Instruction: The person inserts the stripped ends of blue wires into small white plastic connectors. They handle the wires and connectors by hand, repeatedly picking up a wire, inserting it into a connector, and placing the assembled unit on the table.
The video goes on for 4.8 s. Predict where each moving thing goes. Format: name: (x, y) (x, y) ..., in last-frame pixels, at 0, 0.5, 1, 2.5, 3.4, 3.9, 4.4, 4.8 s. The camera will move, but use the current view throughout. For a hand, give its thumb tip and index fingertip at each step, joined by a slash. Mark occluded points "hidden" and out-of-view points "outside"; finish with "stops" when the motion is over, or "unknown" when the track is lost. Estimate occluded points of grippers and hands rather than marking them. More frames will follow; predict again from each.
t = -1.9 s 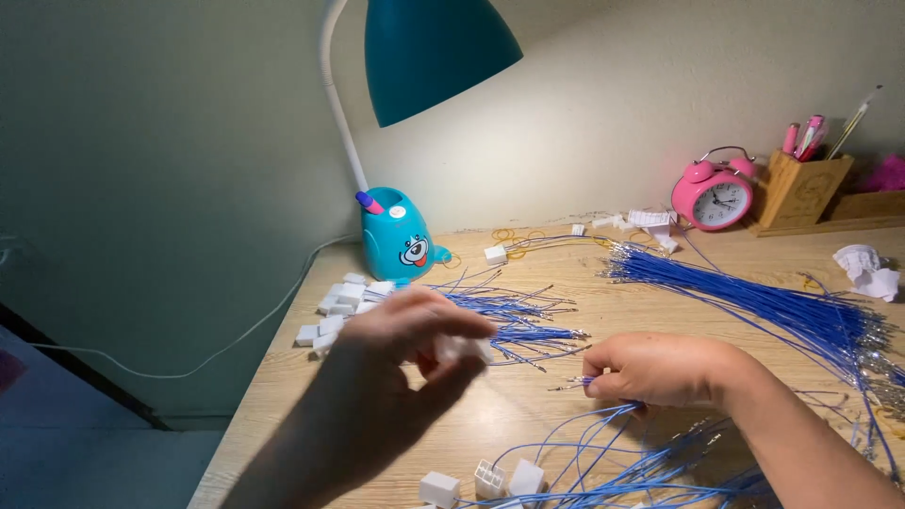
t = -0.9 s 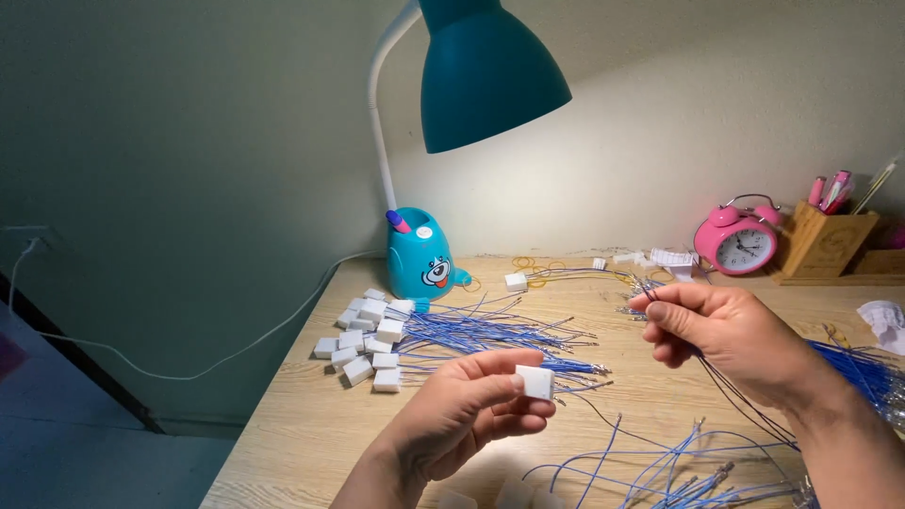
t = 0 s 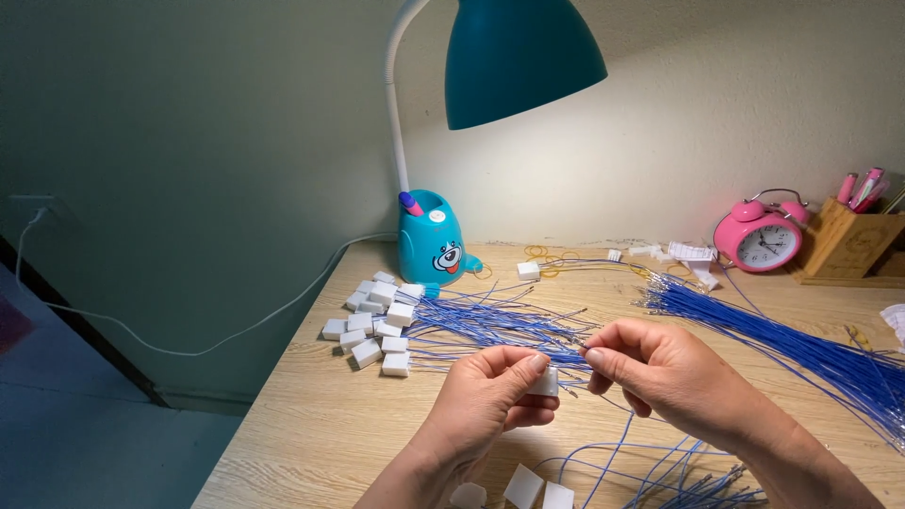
left hand: (545, 357)/(547, 364) (530, 347)/(548, 363) (551, 366)/(551, 368) (538, 366)/(548, 352) (547, 370)/(556, 354) (550, 375)/(559, 358) (541, 371)/(554, 354) (539, 371)/(554, 356)
right hand: (590, 357)/(585, 368) (586, 364)/(596, 380) (581, 372)/(584, 381) (593, 367)/(604, 381) (578, 373)/(590, 384) (579, 376)/(591, 386) (574, 372)/(587, 385) (573, 373)/(583, 387)

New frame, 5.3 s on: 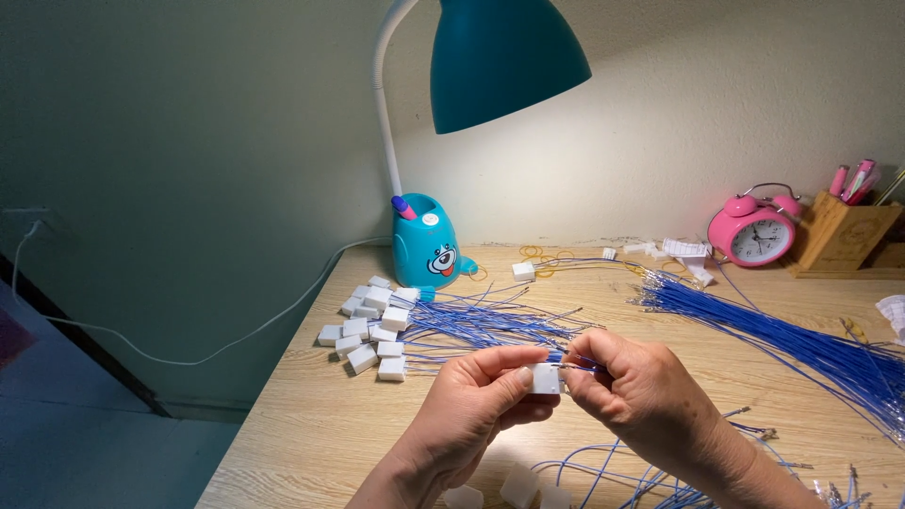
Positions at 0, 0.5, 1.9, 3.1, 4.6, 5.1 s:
white plastic connector with blue wire: (546, 379) (545, 371) (542, 381) (466, 331) (379, 350) (379, 350)
white plastic connector with blue wire: hidden hidden hidden hidden (522, 481) (546, 378)
small bunch of blue wires: (585, 368) (586, 361) (581, 371) (603, 348) (664, 277) (587, 362)
left hand: (536, 372)/(549, 358) (533, 364)/(545, 348) (536, 373)/(544, 361) (454, 323)/(471, 310) outside/(498, 489) (560, 400)/(542, 370)
right hand: (565, 378)/(577, 381) (567, 372)/(571, 379) (565, 375)/(575, 384) (586, 360)/(591, 381) (652, 284)/(650, 283) (572, 368)/(582, 388)

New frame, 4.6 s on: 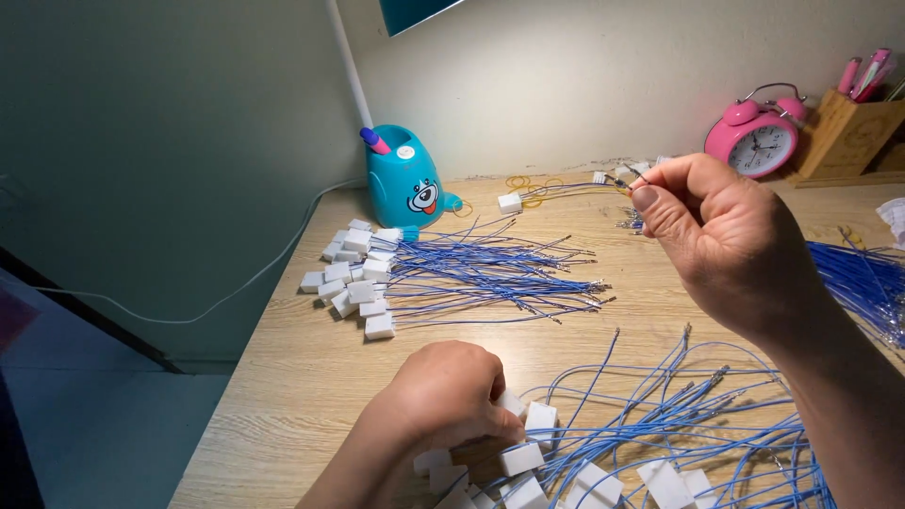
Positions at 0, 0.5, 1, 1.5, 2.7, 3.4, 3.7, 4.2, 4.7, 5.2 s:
white plastic connector with blue wire: (509, 406) (529, 306) (536, 300) (544, 308) (536, 309) stops
small bunch of blue wires: (651, 188) (571, 286) (581, 267) (575, 278) (599, 283) (593, 283) (588, 287) (588, 279) (591, 278) (584, 283)
left hand: (519, 433)/(487, 415) (544, 325)/(525, 298) (540, 327)/(540, 284) (530, 305)/(547, 292) (527, 309)/(541, 287) (529, 316)/(539, 290) (524, 316)/(533, 287) stops
right hand: (637, 197)/(636, 196) (555, 294)/(566, 312) (571, 266)/(573, 289) (565, 280)/(567, 294) (584, 299)/(597, 314) (580, 308)/(591, 314) (578, 312)/(585, 319) (579, 304)/(583, 310) (574, 301)/(582, 312) (581, 307)/(586, 313)

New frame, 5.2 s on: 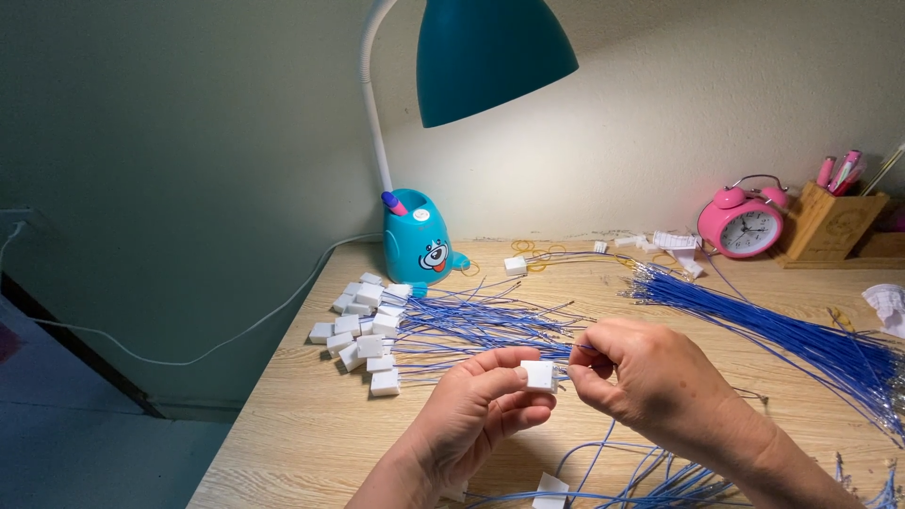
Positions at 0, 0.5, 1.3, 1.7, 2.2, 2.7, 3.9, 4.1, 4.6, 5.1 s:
white plastic connector with blue wire: (537, 375) (537, 376) (538, 371) (535, 371) (537, 370) (538, 373) (537, 370) (536, 370) (514, 344) (387, 297)
small bunch of blue wires: (588, 351) (587, 352) (577, 347) (581, 349) (582, 352) (582, 354) (578, 352) (579, 351) (577, 347) (632, 287)
left hand: (533, 375)/(538, 357) (532, 375)/(537, 356) (529, 373)/(539, 354) (527, 373)/(535, 351) (527, 371)/(537, 352) (530, 372)/(540, 355) (528, 369)/(538, 349) (528, 371)/(538, 349) (508, 345)/(515, 323) (370, 300)/(391, 285)
right hand: (585, 375)/(589, 380) (581, 375)/(586, 376) (563, 369)/(566, 378) (566, 363)/(576, 379) (570, 367)/(578, 377) (570, 368)/(578, 377) (561, 366)/(567, 377) (564, 364)/(570, 378) (570, 354)/(561, 366) (633, 290)/(615, 283)

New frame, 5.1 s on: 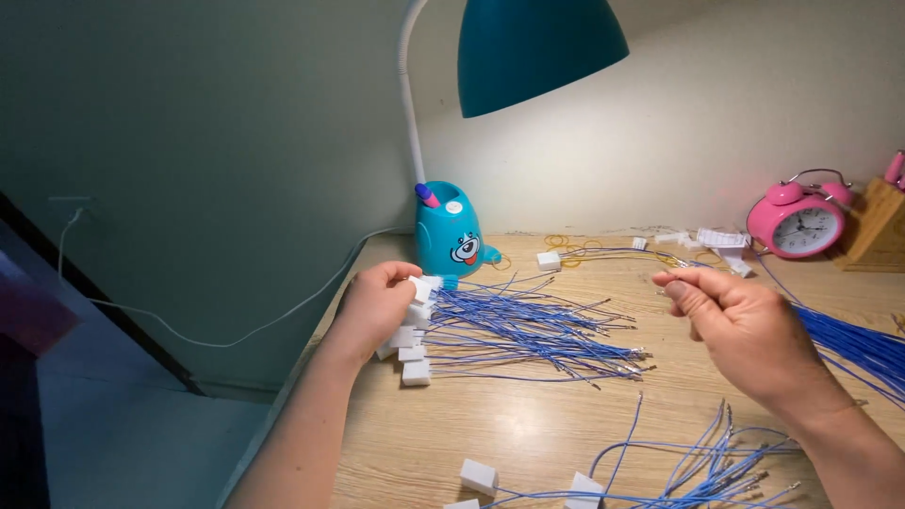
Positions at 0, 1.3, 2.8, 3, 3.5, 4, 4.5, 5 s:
small bunch of blue wires: (674, 286) (625, 377) (651, 326) (649, 326) (642, 351) (636, 340) stops
left hand: (403, 290)/(424, 277) outside/(572, 488) (576, 334)/(582, 316) (580, 348)/(581, 319) (585, 354)/(583, 326) (571, 340)/(574, 316) (572, 344)/(575, 321) (577, 345)/(582, 325)
right hand: (676, 288)/(656, 280) (620, 393)/(629, 399) (645, 328)/(644, 343) (642, 328)/(641, 343) (634, 359)/(625, 363) (635, 345)/(621, 350) (633, 350)/(639, 376) (634, 349)/(643, 367)

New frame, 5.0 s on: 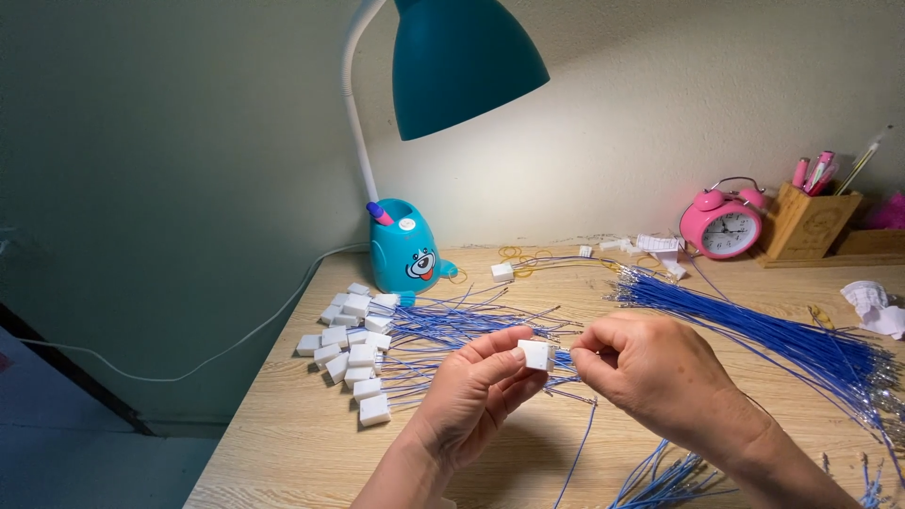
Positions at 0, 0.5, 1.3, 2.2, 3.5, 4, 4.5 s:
white plastic connector with blue wire: (534, 355) (542, 360) (547, 366) (538, 356) (482, 333) (383, 303) (354, 324)
small bunch of blue wires: (580, 352) (576, 356) (573, 361) (564, 350) (645, 351) (586, 337) hidden
left hand: (526, 353)/(531, 333) (532, 357)/(535, 338) (540, 363)/(542, 345) (532, 352)/(532, 334) (475, 328)/(484, 312) (376, 302)/(379, 285) (363, 322)/(360, 306)
right hand: (578, 354)/(588, 371) (576, 360)/(583, 368) (571, 366)/(578, 375) (557, 355)/(563, 360) (660, 365)/(659, 382) (620, 343)/(608, 320) outside

